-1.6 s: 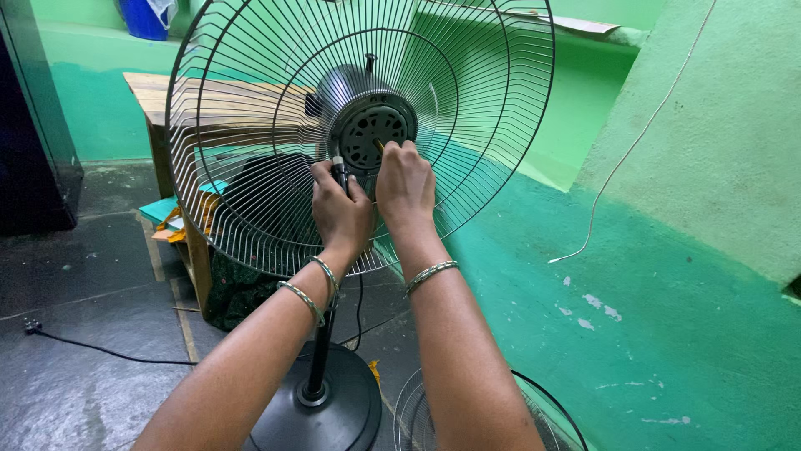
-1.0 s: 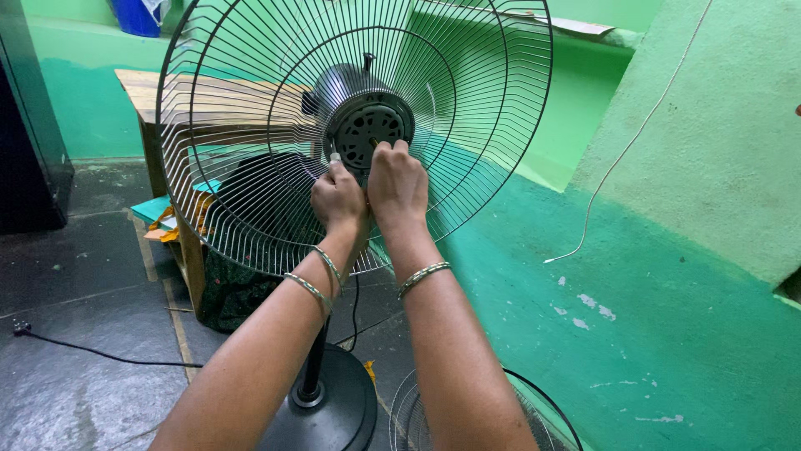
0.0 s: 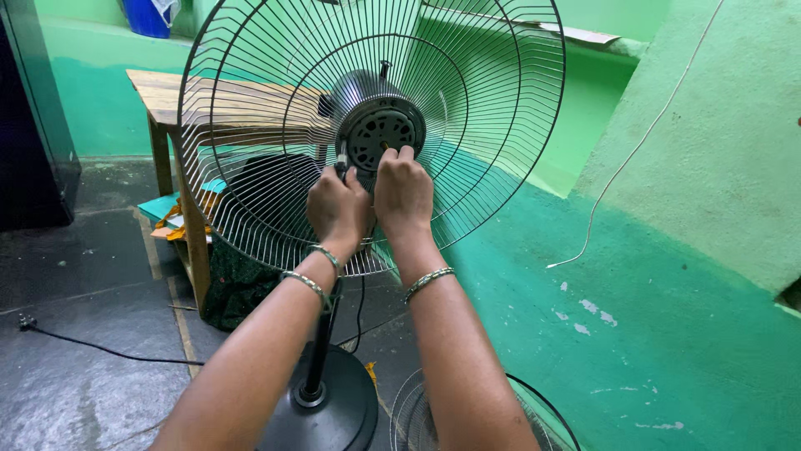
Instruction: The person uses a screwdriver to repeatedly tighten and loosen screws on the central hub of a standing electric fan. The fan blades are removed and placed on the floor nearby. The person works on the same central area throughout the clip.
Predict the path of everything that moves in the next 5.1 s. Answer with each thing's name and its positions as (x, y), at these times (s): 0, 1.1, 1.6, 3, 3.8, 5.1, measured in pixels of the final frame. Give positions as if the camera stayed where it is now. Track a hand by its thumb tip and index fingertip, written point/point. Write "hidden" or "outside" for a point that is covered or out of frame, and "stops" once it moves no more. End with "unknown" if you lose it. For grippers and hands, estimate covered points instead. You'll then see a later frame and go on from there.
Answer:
black-handled screwdriver: (342, 169) (393, 237) (389, 214) (387, 202) (388, 204) (389, 197)
left hand: (353, 170)/(345, 183) (383, 228)/(383, 200) (363, 170)/(396, 142) (363, 186)/(394, 153) stops
right hand: (367, 173)/(394, 170) (376, 247)/(392, 230) (389, 224)/(401, 214) (388, 215)/(399, 205) (389, 217)/(407, 209) (391, 203)/(406, 204)

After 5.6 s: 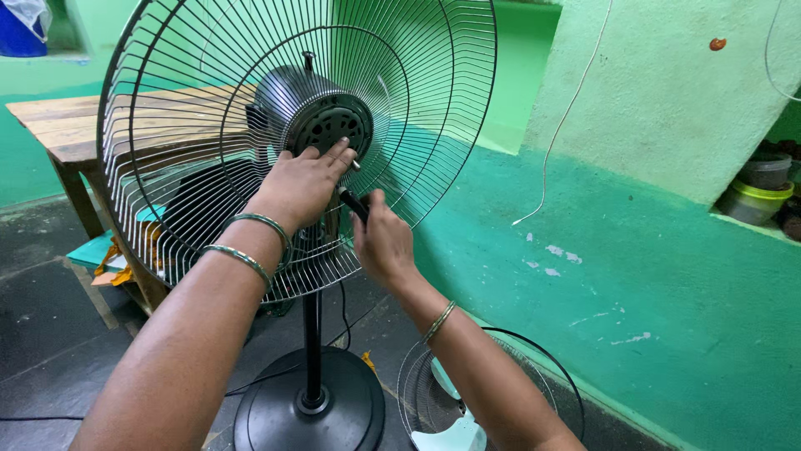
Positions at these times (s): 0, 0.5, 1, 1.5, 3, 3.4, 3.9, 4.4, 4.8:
left hand: (324, 190)/(350, 149) (326, 193)/(350, 149) (325, 186)/(349, 149) (325, 187)/(349, 146) (326, 192)/(355, 151) (327, 191)/(353, 151) (319, 212)/(353, 152) (321, 203)/(355, 150) (313, 215)/(354, 152)
right hand: (355, 214)/(368, 204) (353, 214)/(365, 201) (356, 195)/(363, 213) (355, 200)/(367, 213) (326, 187)/(337, 188) stops

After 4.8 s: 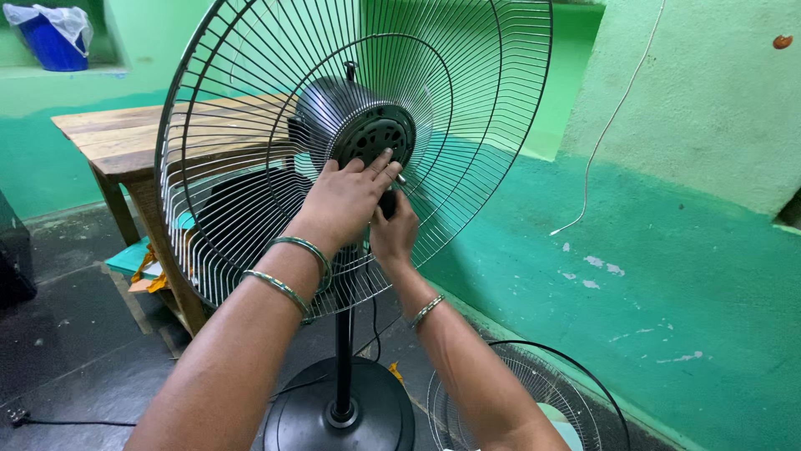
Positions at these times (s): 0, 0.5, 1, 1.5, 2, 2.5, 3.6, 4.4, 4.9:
black-handled screwdriver: (388, 202) (389, 201) (386, 202) (389, 203) (391, 229) (400, 223) stops
left hand: (354, 229)/(397, 164) (362, 212)/(401, 161) (363, 210)/(401, 163) (368, 209)/(400, 163) (365, 207)/(399, 163) (371, 206)/(397, 165) (380, 206)/(398, 166) (374, 208)/(400, 164) (370, 211)/(394, 160)
right hand: (368, 198)/(378, 199) (367, 197)/(381, 195) (365, 198)/(376, 204) (369, 199)/(382, 199) (385, 237)/(395, 220) (403, 236)/(411, 220) (398, 213)/(392, 229) (397, 218)/(401, 228) (389, 233)/(399, 227)

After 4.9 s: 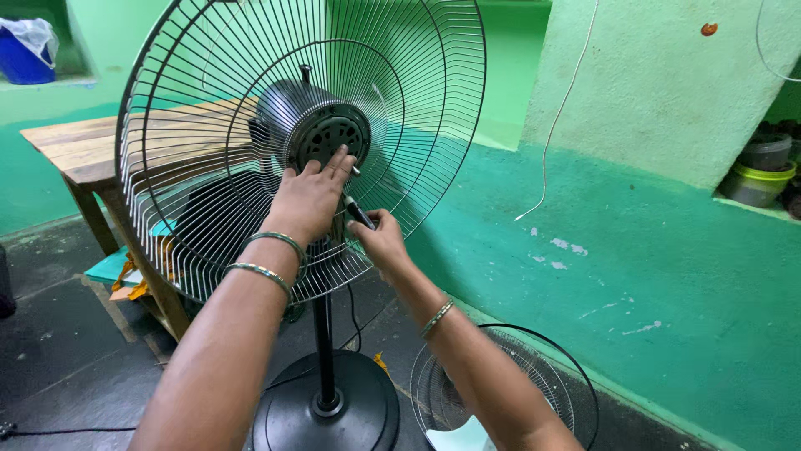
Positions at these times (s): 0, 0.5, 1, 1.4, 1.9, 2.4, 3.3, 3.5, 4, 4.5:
left hand: (329, 203)/(349, 154) (315, 186)/(347, 149) (314, 192)/(353, 151) (310, 196)/(352, 151) (311, 204)/(352, 151) (316, 204)/(353, 147) (319, 207)/(353, 147) (318, 215)/(351, 148) (321, 205)/(354, 147) (318, 216)/(351, 149)
right hand: (351, 223)/(363, 218) (371, 228)/(378, 214) (360, 224)/(362, 203) (366, 222)/(364, 203) (368, 227)/(360, 201) (356, 216)/(360, 204) (346, 209)/(360, 215) (355, 199)/(364, 217) (353, 210)/(363, 199) (355, 205)/(357, 217)

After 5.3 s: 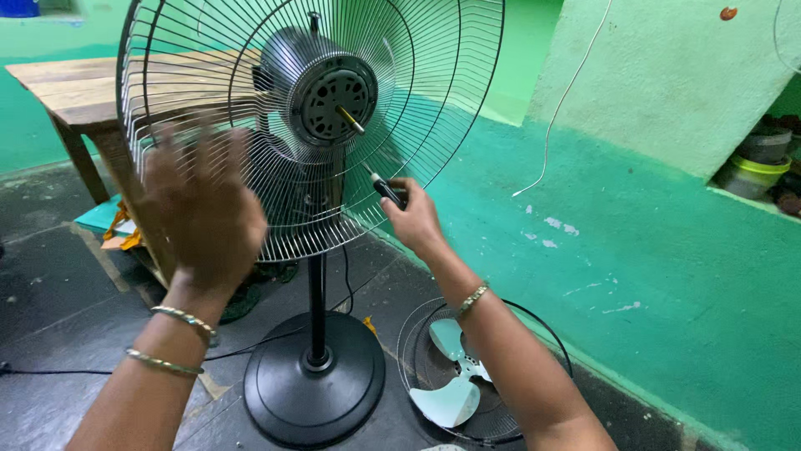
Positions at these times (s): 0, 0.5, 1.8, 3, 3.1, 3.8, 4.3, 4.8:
black-handled screwdriver: (384, 188) (357, 178) (349, 169) (349, 166) (354, 174) stops
left hand: (241, 187)/(230, 134) (156, 164)/(161, 147) (164, 165)/(169, 148) (174, 166)/(173, 156) (173, 168)/(171, 156) stops
right hand: (385, 201)/(392, 184) (358, 188)/(364, 167) (359, 182)/(358, 161) (352, 177)/(358, 171) (351, 178)/(360, 174) (351, 176)/(363, 186) (349, 184)/(361, 176) (351, 188)/(365, 183)

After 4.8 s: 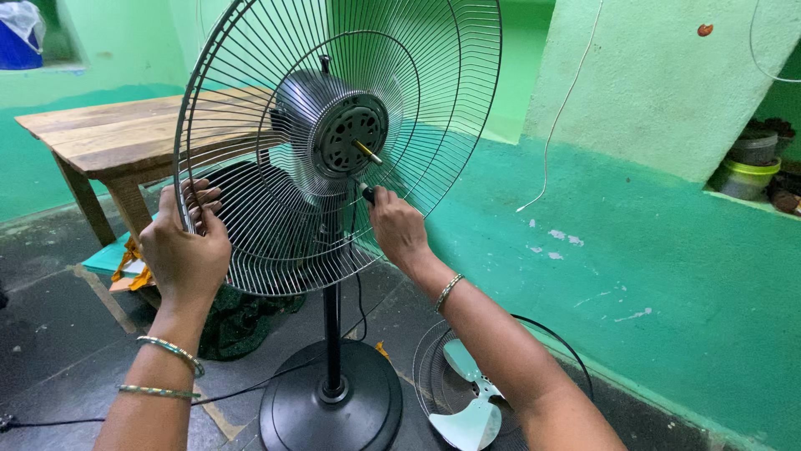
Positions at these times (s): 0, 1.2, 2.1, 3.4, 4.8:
black-handled screwdriver: (368, 194) (369, 188) (347, 232) (332, 184) (326, 168)
left hand: (206, 203)/(203, 184) (213, 207)/(210, 186) (211, 233)/(135, 227) (342, 187)/(317, 185) (337, 164)/(325, 176)
right hand: (371, 207)/(383, 200) (369, 184)/(381, 195) (355, 229)/(345, 228) (390, 181)/(385, 151) (387, 178)/(382, 152)

